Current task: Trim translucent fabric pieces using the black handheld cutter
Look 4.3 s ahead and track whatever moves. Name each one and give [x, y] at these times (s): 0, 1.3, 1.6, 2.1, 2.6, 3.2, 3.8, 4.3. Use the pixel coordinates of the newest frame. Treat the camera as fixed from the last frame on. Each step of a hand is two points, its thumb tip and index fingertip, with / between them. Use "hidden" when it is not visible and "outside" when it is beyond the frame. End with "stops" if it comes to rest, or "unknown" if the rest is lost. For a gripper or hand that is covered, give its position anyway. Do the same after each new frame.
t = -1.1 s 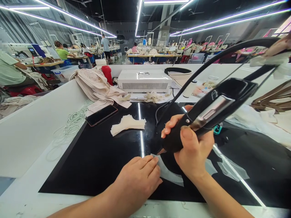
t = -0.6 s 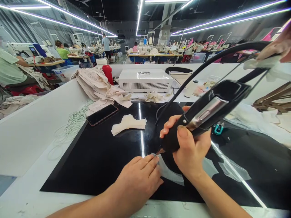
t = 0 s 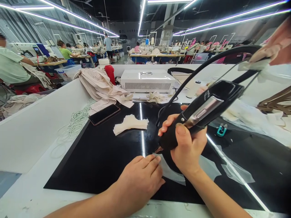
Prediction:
black handheld cutter: [201, 114] outside outside outside outside outside outside outside
translucent fabric piece: [166, 169] [163, 164] [155, 159] [154, 158] [154, 158] [153, 158] [151, 157] [158, 164]
left hand: [168, 178]/[161, 169] [174, 190]/[171, 175] [183, 199]/[178, 180] [182, 198]/[177, 177] [184, 198]/[178, 176] [184, 200]/[179, 176] [180, 198]/[178, 173] [151, 182]/[156, 167]
right hand: [174, 122]/[180, 117] [243, 160]/[241, 131] [240, 156]/[237, 137] [241, 157]/[241, 129] [240, 156]/[238, 130] [236, 155]/[237, 130] [237, 158]/[239, 133] [245, 158]/[241, 130]

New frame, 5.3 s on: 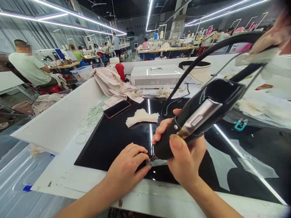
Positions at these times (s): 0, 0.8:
left hand: [147, 165]/[150, 163] [144, 173]/[148, 166]

